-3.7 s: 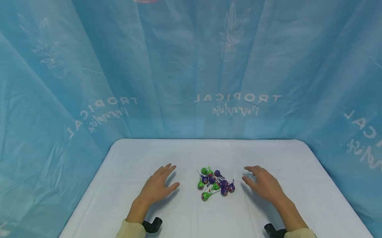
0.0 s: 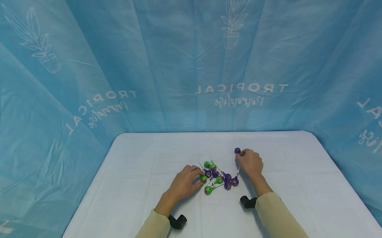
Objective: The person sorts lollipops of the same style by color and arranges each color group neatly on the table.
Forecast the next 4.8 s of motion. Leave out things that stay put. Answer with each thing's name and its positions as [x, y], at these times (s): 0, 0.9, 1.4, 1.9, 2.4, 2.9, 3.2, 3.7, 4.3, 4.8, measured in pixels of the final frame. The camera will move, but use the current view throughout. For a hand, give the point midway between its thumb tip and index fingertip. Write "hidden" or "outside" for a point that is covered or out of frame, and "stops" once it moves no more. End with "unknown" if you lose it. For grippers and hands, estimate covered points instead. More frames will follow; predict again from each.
green lollipop: [204, 179] [193, 164] [191, 162] [191, 165] [189, 154] [188, 149] stops
left hand: [205, 180] [194, 164] [189, 159] [189, 165] [188, 156] [188, 151] [188, 152] [193, 151] [215, 164] [208, 167]
right hand: [241, 156] [241, 156] [242, 156] [242, 156] [242, 157] [241, 158] [241, 158] [241, 156] [238, 179] [239, 180]

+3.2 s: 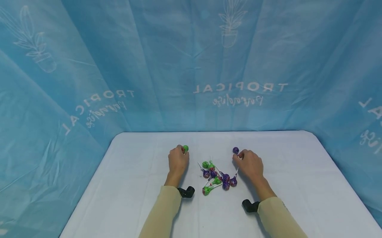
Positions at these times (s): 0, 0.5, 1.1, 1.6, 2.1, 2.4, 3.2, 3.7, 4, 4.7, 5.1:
purple lollipop: [233, 182] [233, 182] [233, 182] [233, 182] [233, 182] [233, 182] [231, 173] [236, 161] [239, 157] [246, 152] [245, 150]
left hand: [186, 152] [191, 151] [213, 165] [206, 168] stops
right hand: [239, 158] [240, 156] [236, 180] [237, 181] [236, 180] [237, 181] [236, 176] [242, 166] [244, 162] [251, 158] [250, 156]

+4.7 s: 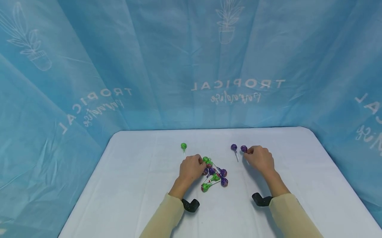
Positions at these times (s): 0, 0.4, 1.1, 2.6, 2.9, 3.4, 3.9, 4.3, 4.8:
green lollipop: [205, 159] [206, 159] [206, 158] [177, 145] stops
left hand: [203, 164] [204, 164] [204, 162] [177, 150] stops
right hand: [248, 155] [247, 153] [245, 153] [245, 151] [229, 152] [220, 170] [222, 170] [224, 170] [227, 171]

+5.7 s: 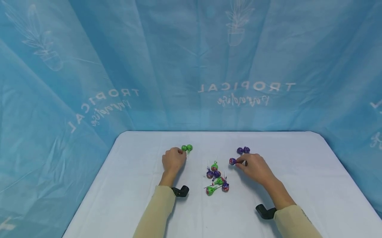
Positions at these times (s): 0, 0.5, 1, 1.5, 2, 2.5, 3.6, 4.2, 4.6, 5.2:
purple lollipop: [232, 161] [243, 151] [255, 149] stops
green lollipop: [220, 181] [220, 181] [220, 181] [220, 181] [220, 181] [220, 181] [220, 180] [221, 176] [214, 167] [188, 153]
left hand: [184, 154] [184, 154] [184, 153] [187, 153] [205, 168] [211, 179] [214, 184] [217, 179] [211, 170] [187, 157]
right hand: [238, 165] [248, 156] [258, 155] [258, 155] [257, 155] [257, 155] [254, 147] [242, 157] [240, 164] [233, 174]

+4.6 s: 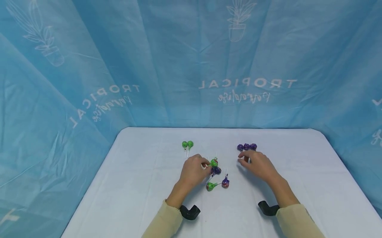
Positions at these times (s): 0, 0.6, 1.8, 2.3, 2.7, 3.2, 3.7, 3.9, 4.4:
green lollipop: [214, 163] [189, 150] [179, 145] stops
purple lollipop: [225, 184] [225, 184] [225, 184] [226, 184] [226, 184] [226, 184] [226, 182] [225, 179] [227, 173]
left hand: [211, 166] [187, 154] [179, 150] stops
right hand: [240, 160] [232, 171] [229, 179] [228, 180] [229, 181] [229, 182] [229, 180] [230, 180] [232, 176]

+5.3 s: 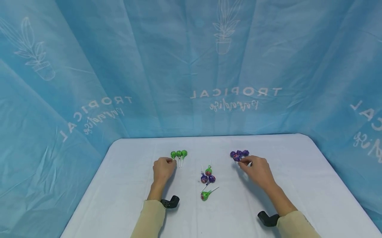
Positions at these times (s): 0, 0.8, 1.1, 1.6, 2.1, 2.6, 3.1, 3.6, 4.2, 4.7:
purple lollipop: [237, 157] [251, 151] stops
green lollipop: [204, 196] [204, 196] [204, 196] [204, 196] [204, 196] hidden hidden hidden [205, 197] [208, 202]
left hand: [174, 161] [174, 162] [174, 163] [179, 165] [198, 172] [212, 186] [214, 192] [214, 190] [207, 197] [209, 197]
right hand: [241, 164] [256, 157] stops

